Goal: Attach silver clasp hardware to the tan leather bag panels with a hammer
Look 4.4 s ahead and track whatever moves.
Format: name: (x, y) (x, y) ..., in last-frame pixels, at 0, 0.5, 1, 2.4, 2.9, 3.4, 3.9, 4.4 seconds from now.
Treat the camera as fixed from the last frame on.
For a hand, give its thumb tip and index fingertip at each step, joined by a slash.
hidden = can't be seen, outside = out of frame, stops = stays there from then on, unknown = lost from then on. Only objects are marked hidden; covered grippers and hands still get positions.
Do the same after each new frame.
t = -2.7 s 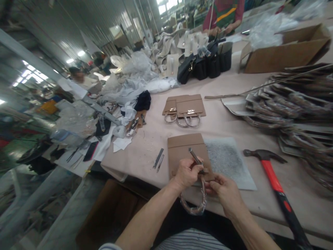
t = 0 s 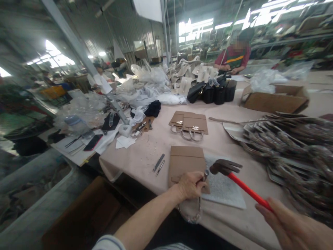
claw hammer with red and black handle: hidden (266, 194) (243, 171) stops
metal punch tool with pronged crosspiece: (206, 174) (205, 175) (184, 148) (155, 150) stops
flat dark steel chisel: (159, 162) (159, 162) (159, 162) (159, 162) (159, 162) (159, 162) (159, 162) (160, 155)
left hand: (204, 182)/(204, 183) (206, 181)/(206, 180) (188, 149)/(192, 153) (173, 182)/(177, 187) (177, 184)/(181, 184) (175, 183)/(183, 181) (160, 161)/(159, 159) (159, 161)/(157, 161)

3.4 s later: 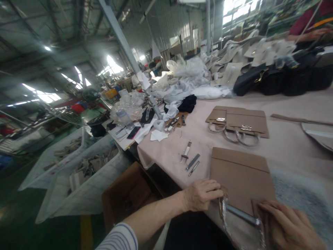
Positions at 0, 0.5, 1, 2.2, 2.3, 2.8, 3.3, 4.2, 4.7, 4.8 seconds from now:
flat dark steel chisel: (193, 162) (193, 162) (194, 158) (226, 176) (224, 176) (225, 178) (226, 179) (227, 180) stops
left hand: (214, 196)/(224, 196) (194, 164)/(192, 162) (192, 163)/(190, 164) (231, 183)/(228, 180) (230, 183)/(227, 180) (228, 185)/(228, 183) (229, 186)/(229, 184) (229, 187)/(230, 185) (231, 189)/(230, 186) (231, 190)/(232, 188)
right hand: (269, 214)/(259, 206) (268, 210)/(257, 203) (266, 209)/(257, 203) (263, 211)/(250, 200) (264, 211)/(250, 201) stops

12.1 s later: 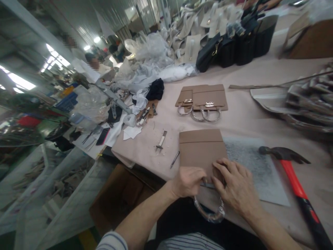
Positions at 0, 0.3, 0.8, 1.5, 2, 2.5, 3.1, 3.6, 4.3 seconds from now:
left hand: (203, 174)/(204, 172) (198, 164)/(197, 161) (203, 167)/(204, 166) (206, 168)/(208, 168) (207, 170)/(208, 168) (205, 166)/(206, 165) (205, 166)/(205, 164) (205, 166)/(204, 165) (204, 164)/(203, 162)

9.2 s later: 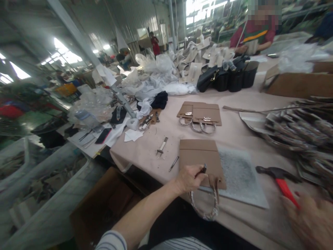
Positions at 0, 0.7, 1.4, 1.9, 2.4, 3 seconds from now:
flat dark steel chisel: (203, 169) (172, 145) (169, 153) stops
thin silver hole punch: (174, 163) (174, 163) (175, 161) (175, 159) (195, 167) (196, 171)
left hand: (206, 175)/(205, 173) (170, 152)/(169, 153) (176, 167)/(177, 165) (175, 164)/(173, 165) (198, 165)/(196, 167) (198, 171)/(200, 174)
right hand: (271, 191)/(279, 192) (213, 180)/(211, 170) stops

